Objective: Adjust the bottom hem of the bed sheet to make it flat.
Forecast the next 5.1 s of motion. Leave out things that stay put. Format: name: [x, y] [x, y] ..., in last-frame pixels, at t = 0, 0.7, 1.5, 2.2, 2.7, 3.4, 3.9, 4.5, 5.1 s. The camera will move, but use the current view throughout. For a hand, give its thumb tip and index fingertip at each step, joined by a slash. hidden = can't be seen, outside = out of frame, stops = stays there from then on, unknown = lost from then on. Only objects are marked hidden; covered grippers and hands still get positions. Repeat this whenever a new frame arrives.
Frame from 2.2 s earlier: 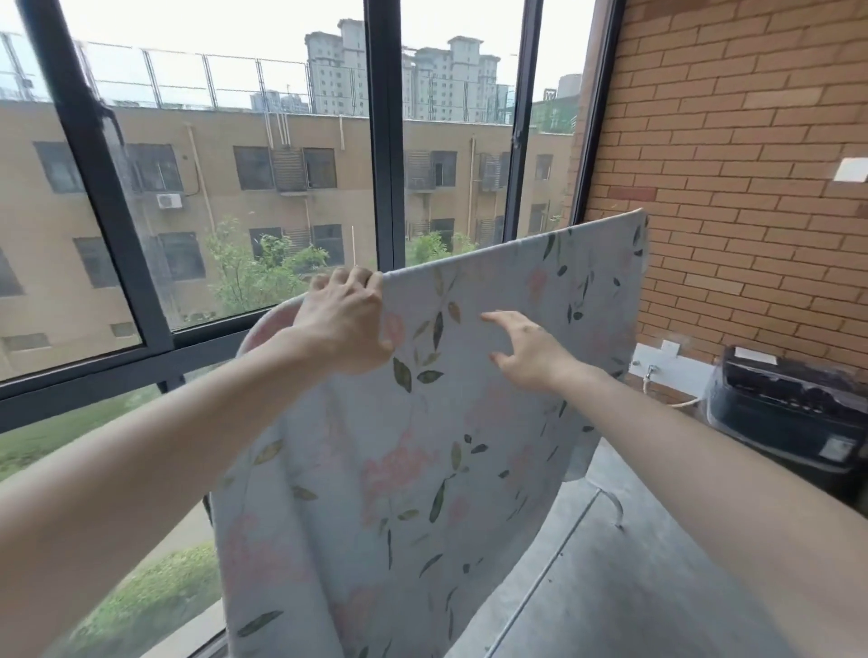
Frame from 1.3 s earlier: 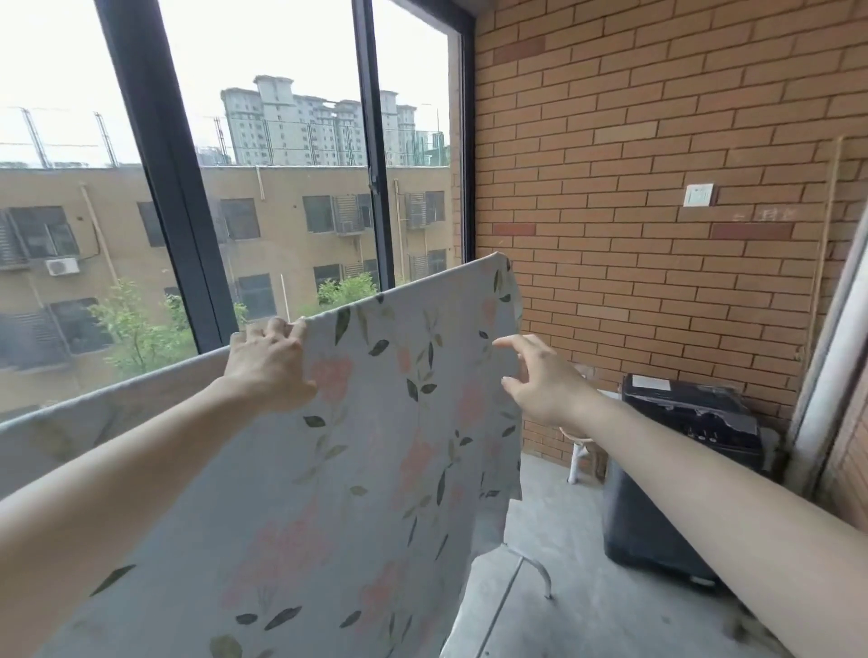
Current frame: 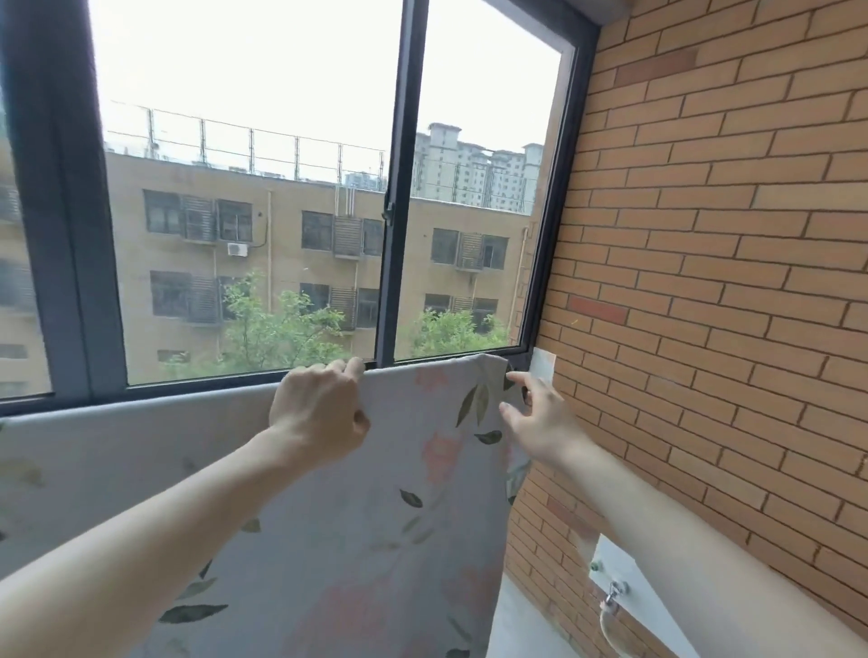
pale blue floral bed sheet: [258, 529] [228, 553] [210, 607] [171, 573] [171, 573] [171, 573] [171, 573] outside outside
left hand: [362, 406]/[352, 380] [348, 404]/[336, 385] [91, 541]/[65, 407] unknown
right hand: [503, 403]/[507, 374] [436, 369]/[430, 367] [324, 414]/[316, 371] unknown

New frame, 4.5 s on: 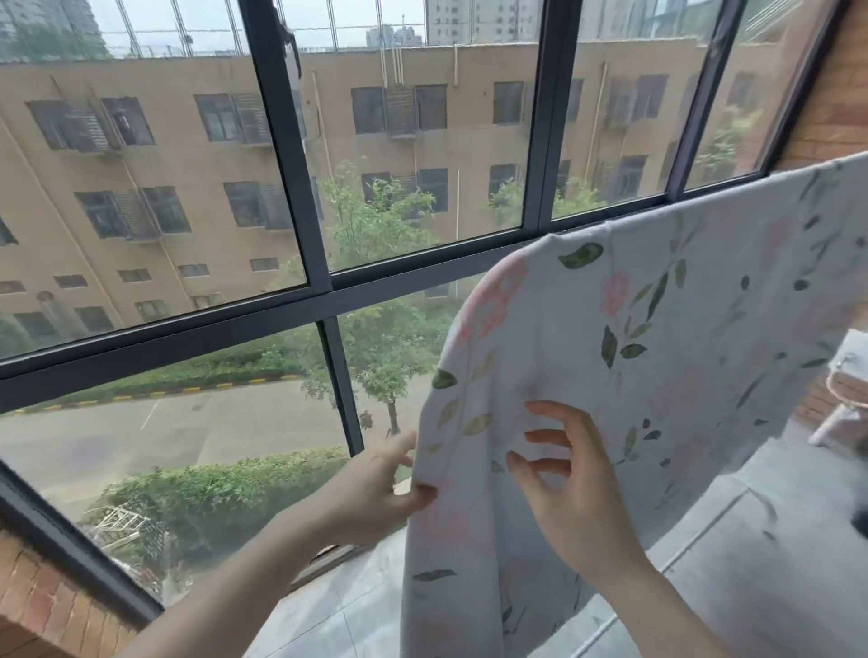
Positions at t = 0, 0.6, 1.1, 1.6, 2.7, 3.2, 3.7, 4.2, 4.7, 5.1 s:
pale blue floral bed sheet: [637, 393] [603, 410] [607, 488] [698, 573] [789, 564] [789, 564] [810, 594] [777, 575] [805, 585] [814, 547]
left hand: [436, 484]/[446, 445] [456, 476]/[451, 483] [500, 576]/[476, 575] outside [310, 541]/[322, 534] [411, 498]/[425, 493] [471, 482]/[480, 483] [480, 474]/[489, 479] [497, 467]/[505, 471] [554, 423]/[562, 427]
right hand: [510, 456]/[527, 410] [453, 427]/[479, 391] [510, 456]/[514, 463] outside [386, 639]/[400, 629] [443, 572]/[476, 592] [503, 587]/[497, 622] [482, 604]/[481, 624] outside [506, 559]/[507, 567]

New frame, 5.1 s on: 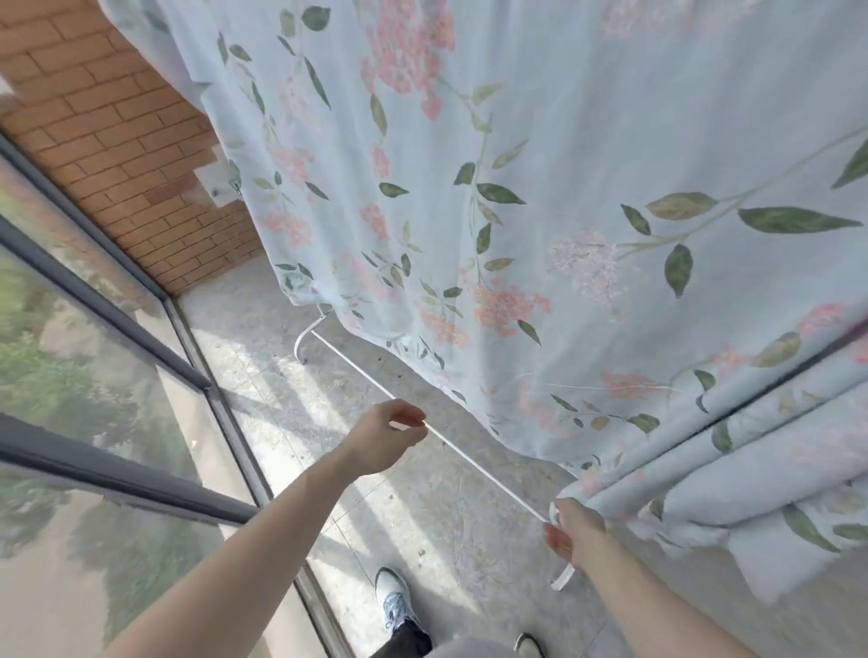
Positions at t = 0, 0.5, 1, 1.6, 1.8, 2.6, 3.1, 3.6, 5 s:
pale blue floral bed sheet: [542, 244] [438, 203] [438, 203] [438, 203] [438, 203] [393, 275] [389, 270] [382, 274] [406, 292]
left hand: [422, 427]/[422, 418] [290, 351]/[291, 344] [262, 303]/[259, 297] [251, 274]/[250, 272] [262, 288]/[261, 289] [299, 288]/[298, 295] [304, 289]/[300, 297] [309, 295]/[304, 303] [364, 360]/[357, 369]
right hand: [556, 507]/[554, 508] [383, 373]/[386, 366] [354, 301]/[357, 298] [308, 275]/[320, 281] [301, 286]/[312, 293] [330, 300]/[339, 312] [336, 312]/[338, 311] [332, 322]/[336, 328] [391, 364]/[402, 380]

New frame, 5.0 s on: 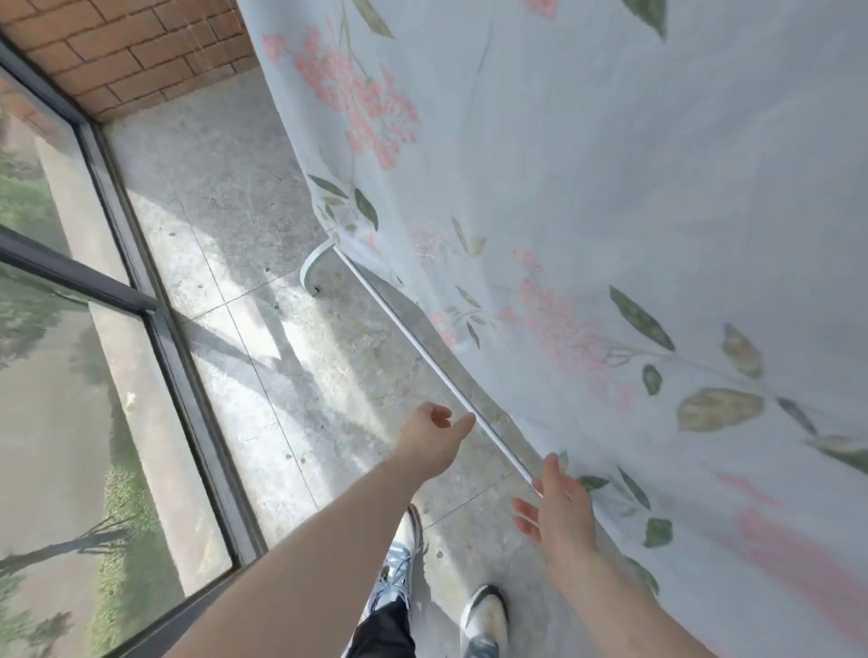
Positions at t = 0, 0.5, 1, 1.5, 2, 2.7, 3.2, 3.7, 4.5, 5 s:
pale blue floral bed sheet: [610, 258] [626, 322] [641, 346] [625, 348] [625, 352] [793, 463] [793, 463] outside outside outside
left hand: [474, 410]/[449, 412] [523, 391]/[516, 394] [536, 401]/[515, 401] [523, 412]/[502, 412] [512, 422]/[488, 432] [632, 642]/[603, 624] outside outside outside outside
right hand: [548, 449]/[551, 468] [559, 472]/[555, 480] [586, 463]/[577, 470] [577, 480]/[559, 499] [568, 496]/[547, 525] outside outside outside outside outside

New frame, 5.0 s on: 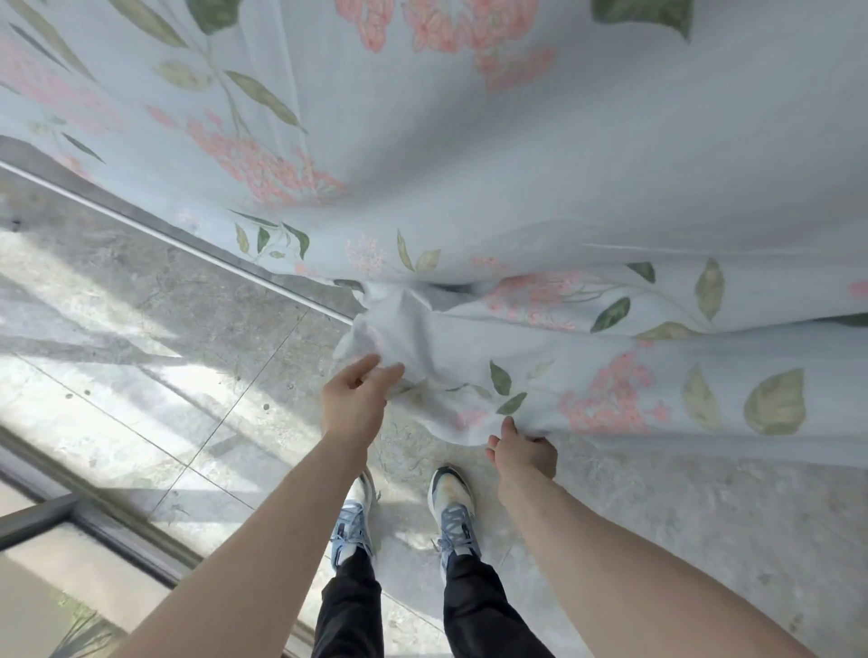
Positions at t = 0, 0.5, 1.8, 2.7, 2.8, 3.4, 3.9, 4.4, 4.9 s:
pale blue floral bed sheet: [475, 197] [505, 229] hidden hidden hidden hidden hidden hidden hidden
left hand: [399, 363]/[386, 357] [435, 417]/[442, 397] outside unknown
right hand: [503, 420]/[499, 434] [555, 435]/[552, 458] [576, 646]/[556, 480] unknown

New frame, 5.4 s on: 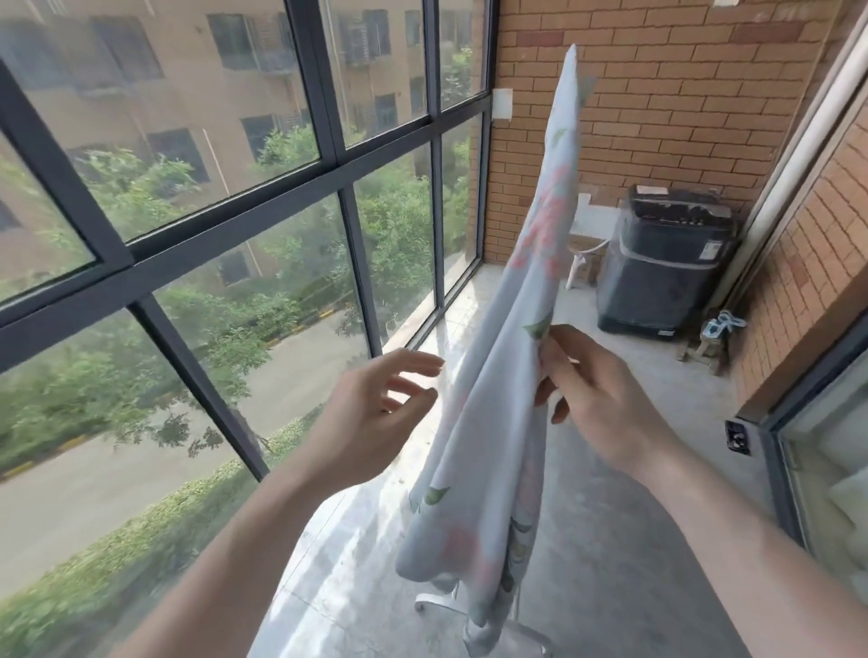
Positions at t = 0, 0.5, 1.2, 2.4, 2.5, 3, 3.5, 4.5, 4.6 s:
pale blue floral bed sheet: [509, 353] [517, 319] [512, 316] [456, 287] [455, 288] [446, 291] [458, 293] [476, 299] [476, 296]
left hand: [429, 388]/[443, 368] [568, 390]/[516, 351] [493, 331]/[474, 354] [320, 256]/[318, 254] [319, 249]/[314, 241] [261, 222]/[272, 213] [326, 274]/[332, 253] [312, 365]/[333, 366] [262, 354]/[286, 346]
right hand: [542, 339]/[522, 353] [541, 379]/[532, 377] [603, 333]/[586, 312] [390, 154]/[366, 128] [381, 144]/[359, 129] [375, 125]/[360, 134] [377, 129]/[365, 147] [395, 175]/[364, 136] [394, 176]/[363, 137]

